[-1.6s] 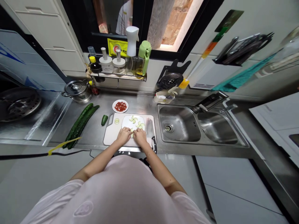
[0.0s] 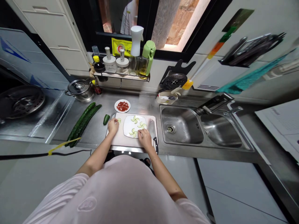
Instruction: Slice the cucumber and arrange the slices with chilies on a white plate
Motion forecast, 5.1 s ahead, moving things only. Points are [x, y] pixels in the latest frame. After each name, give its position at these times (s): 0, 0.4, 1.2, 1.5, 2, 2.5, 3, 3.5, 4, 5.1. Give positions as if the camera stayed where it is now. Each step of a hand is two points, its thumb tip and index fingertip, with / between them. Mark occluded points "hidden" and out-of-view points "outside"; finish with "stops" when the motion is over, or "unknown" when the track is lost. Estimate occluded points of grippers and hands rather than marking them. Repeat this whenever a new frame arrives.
thin cucumber slice: [118, 121] [121, 121] [129, 122] [131, 122] [131, 121] [130, 118] [130, 120] [129, 123] [128, 124] [129, 125]
left hand: [117, 122]/[118, 120] [121, 121]/[120, 119] [130, 123]/[130, 117] [126, 119]/[126, 122] [129, 119]/[130, 122] [130, 117]/[129, 117] [130, 119]/[129, 118] [128, 122]/[128, 120] stops
right hand: [140, 133]/[138, 131] [139, 131]/[137, 130] [132, 122]/[130, 123] [134, 120]/[132, 121] [133, 121]/[131, 121] [133, 120]/[132, 121] [132, 121]/[131, 122] [130, 124]/[130, 126] [130, 123]/[130, 123] [130, 126]/[130, 125]

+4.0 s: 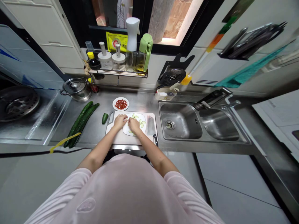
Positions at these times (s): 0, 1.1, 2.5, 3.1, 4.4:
left hand: [126, 120]/[128, 118] [125, 119]/[126, 118] [122, 120]/[123, 119] [116, 121]/[116, 118] unknown
right hand: [129, 121]/[129, 121] [130, 124]/[129, 123] [128, 125]/[128, 124] [132, 126]/[130, 124] [138, 128]/[136, 126]

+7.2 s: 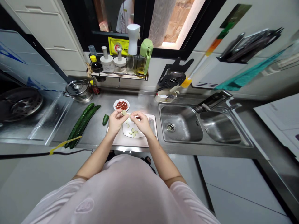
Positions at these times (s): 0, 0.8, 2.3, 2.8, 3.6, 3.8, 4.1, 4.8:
thin cucumber slice: [125, 113] [128, 122] [128, 124] stops
left hand: [128, 116]/[124, 112] [125, 121]/[124, 121] [126, 125]/[126, 123] [126, 125]/[127, 124] stops
right hand: [131, 117]/[131, 118] [132, 120]/[131, 120] [130, 122]/[131, 122] [131, 123]/[131, 123] [132, 123]/[132, 123] stops

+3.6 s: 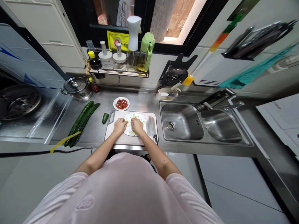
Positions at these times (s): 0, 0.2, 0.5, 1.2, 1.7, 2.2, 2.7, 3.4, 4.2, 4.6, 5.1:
small red chili piece: hidden hidden hidden hidden hidden hidden hidden [119, 105] [120, 103] [126, 104] [134, 107]
left hand: [126, 124]/[128, 123] [127, 125]/[128, 124] [127, 125]/[128, 124] [127, 124]/[128, 124] [123, 116]/[124, 114] [120, 106]/[119, 104] [119, 103]/[120, 102] [119, 102]/[119, 103] [121, 103]/[121, 102] [127, 103]/[126, 102] [134, 109]/[134, 106]
right hand: [132, 122]/[132, 121] [132, 122]/[132, 122] [132, 123]/[132, 122] [133, 123]/[133, 123] [140, 124]/[138, 124] [141, 125]/[139, 125] [143, 124]/[141, 124] [143, 123]/[142, 123] [142, 122]/[140, 123] [139, 116]/[138, 117] [137, 109]/[136, 109]

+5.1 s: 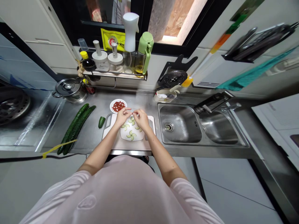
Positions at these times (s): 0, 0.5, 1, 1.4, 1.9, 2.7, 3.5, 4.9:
small red chili piece: [131, 111] [132, 112] [131, 115] [132, 120] stops
left hand: [132, 113]/[131, 109] [132, 114]/[132, 110] [130, 116]/[130, 114] [131, 120]/[131, 118] [132, 120]/[132, 119] [132, 120]/[131, 119] [131, 120]/[131, 119] [113, 110]/[113, 109]
right hand: [134, 114]/[133, 113] [134, 114]/[133, 114] [136, 117]/[135, 117] [135, 120]/[134, 121] [134, 121]/[134, 121] [135, 120]/[135, 121] [135, 120]/[135, 120] [141, 131]/[140, 132]

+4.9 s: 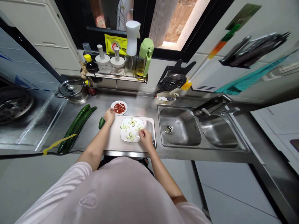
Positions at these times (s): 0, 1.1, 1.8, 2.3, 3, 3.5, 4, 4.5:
small red chili piece: hidden [114, 109] [122, 110] [133, 114] [136, 117] [136, 119] [141, 122] [139, 128]
left hand: [114, 112]/[114, 110] [112, 108]/[113, 108] [124, 110]/[123, 109] [134, 116]/[132, 113] [136, 119]/[135, 113] [135, 121]/[135, 115] [134, 126]/[135, 123] [135, 131]/[138, 129]
right hand: [141, 132]/[140, 133] [141, 134]/[140, 135] [140, 128]/[139, 129] [139, 117]/[138, 117] [138, 119]/[137, 119] [139, 119]/[139, 120] [143, 122]/[141, 123] [141, 128]/[141, 129]

